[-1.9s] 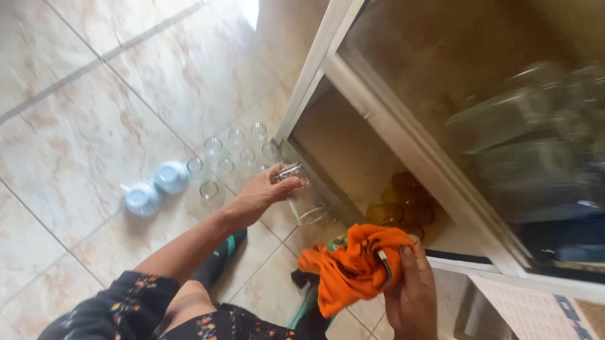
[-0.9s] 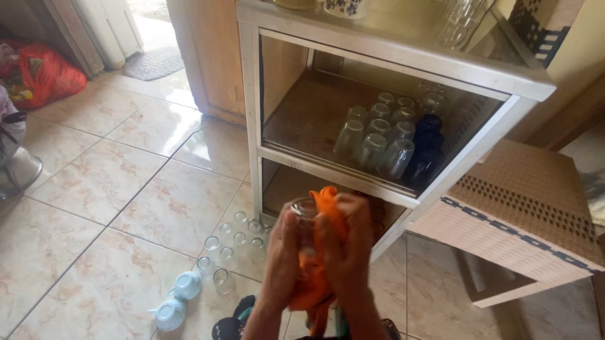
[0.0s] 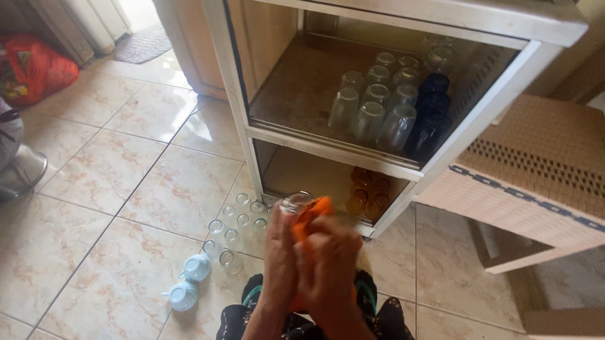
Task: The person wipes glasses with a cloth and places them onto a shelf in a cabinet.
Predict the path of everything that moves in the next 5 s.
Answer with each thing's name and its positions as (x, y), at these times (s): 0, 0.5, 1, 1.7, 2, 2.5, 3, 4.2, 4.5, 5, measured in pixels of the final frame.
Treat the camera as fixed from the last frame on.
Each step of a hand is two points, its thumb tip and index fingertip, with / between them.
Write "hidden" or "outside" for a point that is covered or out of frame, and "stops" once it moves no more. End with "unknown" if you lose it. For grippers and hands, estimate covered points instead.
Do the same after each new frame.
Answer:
clear drinking glass: (297, 212) hidden hidden (287, 235) hidden hidden hidden (301, 245) hidden hidden
orange cloth: (308, 227) (312, 219) (307, 222) (297, 252) (296, 221) (291, 217) (289, 218) (312, 251) (293, 223) (298, 223)
left hand: (278, 207)/(306, 205) (260, 213)/(294, 203) (252, 215)/(277, 201) (277, 225)/(286, 210) (257, 221)/(278, 206) (253, 223)/(275, 209) (253, 224)/(273, 208) (292, 238)/(303, 216) (257, 225)/(281, 210) (271, 226)/(294, 212)
right hand: (299, 245)/(307, 234) (281, 244)/(292, 221) (282, 254)/(289, 218) (310, 228)/(312, 202) (284, 257)/(283, 221) (294, 254)/(296, 219) (294, 256)/(294, 217) (338, 233)/(322, 202) (291, 255)/(290, 216) (299, 258)/(299, 220)

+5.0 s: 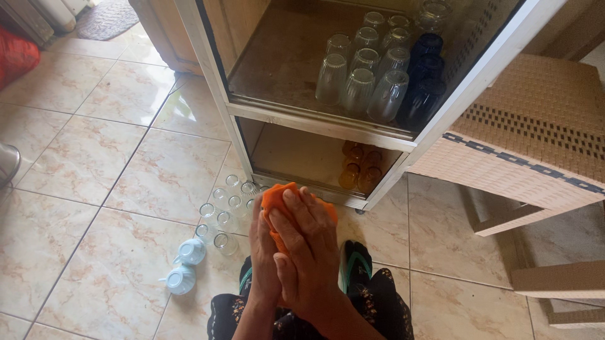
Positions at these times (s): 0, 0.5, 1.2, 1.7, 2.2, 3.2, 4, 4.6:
clear drinking glass: hidden hidden (288, 222) (288, 224) (289, 224) (291, 230) (257, 217) hidden
orange cloth: (286, 210) (288, 210) (302, 237) (303, 238) (303, 240) (306, 240) (294, 216) (303, 208)
left hand: (259, 214)/(284, 196) (251, 215)/(276, 195) (275, 213)/(290, 194) (278, 216)/(292, 197) (282, 216)/(294, 199) (275, 225)/(290, 201) (233, 227)/(259, 203) (269, 214)/(285, 196)
right hand: (291, 247)/(288, 206) (287, 247)/(283, 205) (320, 221)/(306, 187) (320, 229)/(307, 193) (323, 227)/(309, 189) (328, 226)/(311, 190) (302, 240)/(290, 203) (289, 249)/(284, 211)

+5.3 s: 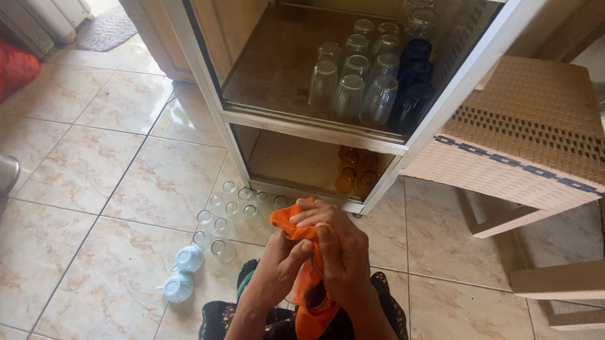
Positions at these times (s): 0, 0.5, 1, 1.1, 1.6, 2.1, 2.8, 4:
clear drinking glass: hidden (307, 278) (306, 280) (315, 273) (310, 278) (283, 227) (275, 213) (290, 237)
orange cloth: (308, 260) (317, 260) (329, 262) (344, 265) (328, 261) (352, 262) (312, 244) (303, 265)
left hand: (309, 238)/(312, 240) (298, 237)/(312, 242) (290, 233)/(323, 226) (299, 232)/(324, 227) (292, 232)/(316, 231) (245, 204)/(303, 199) (282, 220)/(295, 202) (300, 234)/(302, 210)
right hand: (327, 222)/(306, 222) (331, 250)/(313, 244) (361, 254)/(325, 244) (390, 247)/(338, 246) (351, 251)/(324, 241) (438, 203)/(389, 219) (245, 284)/(241, 244) (316, 226)/(302, 197)

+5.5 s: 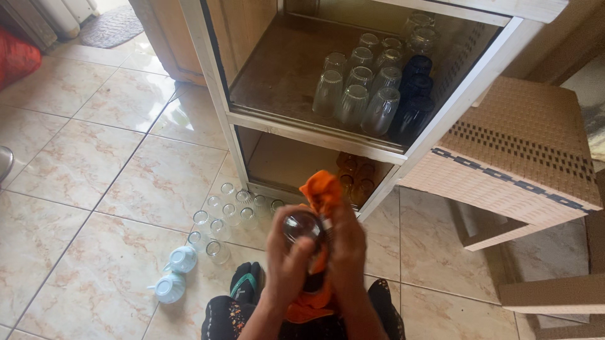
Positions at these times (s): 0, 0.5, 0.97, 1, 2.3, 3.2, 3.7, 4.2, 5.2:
clear drinking glass: (305, 237) (284, 232) (298, 234) (302, 237) hidden (262, 220) (272, 220) (292, 226) (286, 226)
orange cloth: (320, 244) (333, 237) (312, 232) (316, 235) (274, 218) (285, 222) (320, 242) (312, 230) (305, 239)
left hand: (320, 239)/(313, 216) (256, 223)/(280, 205) (279, 223)/(295, 206) (286, 224)/(299, 208) (255, 214)/(274, 203) (242, 216)/(263, 198) (224, 206)/(263, 186) (294, 220)/(290, 202) (284, 230)/(283, 198)
right hand: (321, 215)/(326, 188) (373, 198)/(355, 189) (327, 211)/(316, 189) (334, 204)/(321, 187) (281, 240)/(288, 202) (304, 223)/(298, 201) (361, 203)/(340, 196) (331, 204)/(316, 183) (325, 215)/(315, 212)

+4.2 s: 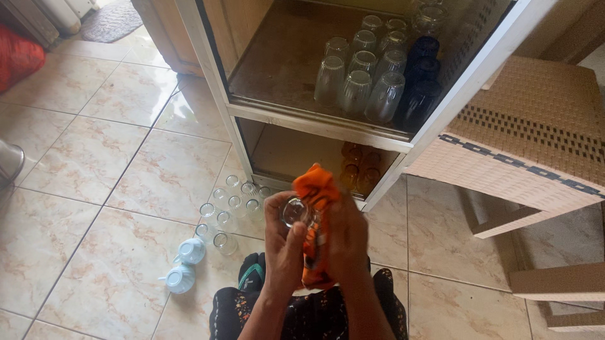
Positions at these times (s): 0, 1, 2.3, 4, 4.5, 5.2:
clear drinking glass: (297, 220) (289, 221) (292, 219) (265, 211) (272, 213) (259, 209)
orange cloth: (317, 225) (310, 234) (306, 232) (289, 213) (292, 217) (293, 215)
left hand: (298, 214)/(294, 196) (288, 225)/(287, 192) (268, 213)/(290, 197) (278, 213)/(276, 195) (269, 210)/(281, 198) (257, 209)/(261, 192)
right hand: (335, 198)/(320, 176) (330, 208)/(320, 206) (318, 204)/(310, 181) (312, 210)/(304, 187) (295, 222)/(294, 194) (297, 228)/(292, 203)

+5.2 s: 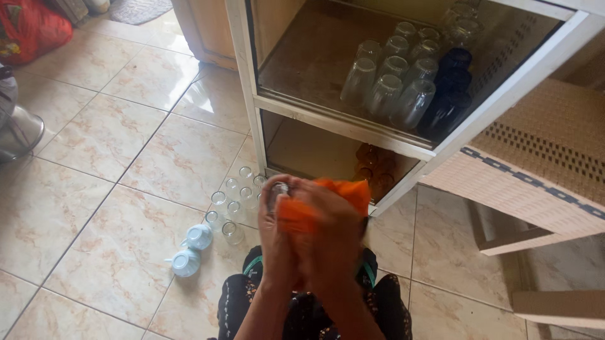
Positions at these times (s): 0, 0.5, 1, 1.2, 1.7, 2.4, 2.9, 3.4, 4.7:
clear drinking glass: (280, 199) (289, 208) (284, 203) (288, 205) (322, 210) (322, 109) (341, 103) (343, 101) (327, 115)
orange cloth: (320, 206) (323, 231) (324, 213) (325, 224) (348, 244) (352, 199) (351, 200) (349, 197) (369, 189)
left hand: (279, 199)/(281, 182) (252, 198)/(269, 184) (250, 196)/(268, 181) (253, 202)/(271, 184) (346, 227)/(325, 176) (342, 107)/(319, 79) (356, 104)/(339, 70) (356, 101)/(343, 68) (396, 38)/(399, 20)
right hand: (324, 219)/(318, 194) (353, 183)/(335, 176) (329, 218)/(332, 199) (328, 217)/(325, 215) (379, 188)/(353, 190) (369, 166)/(359, 177) (366, 172)/(354, 182) (362, 170)/(351, 181) (370, 182)/(358, 184)

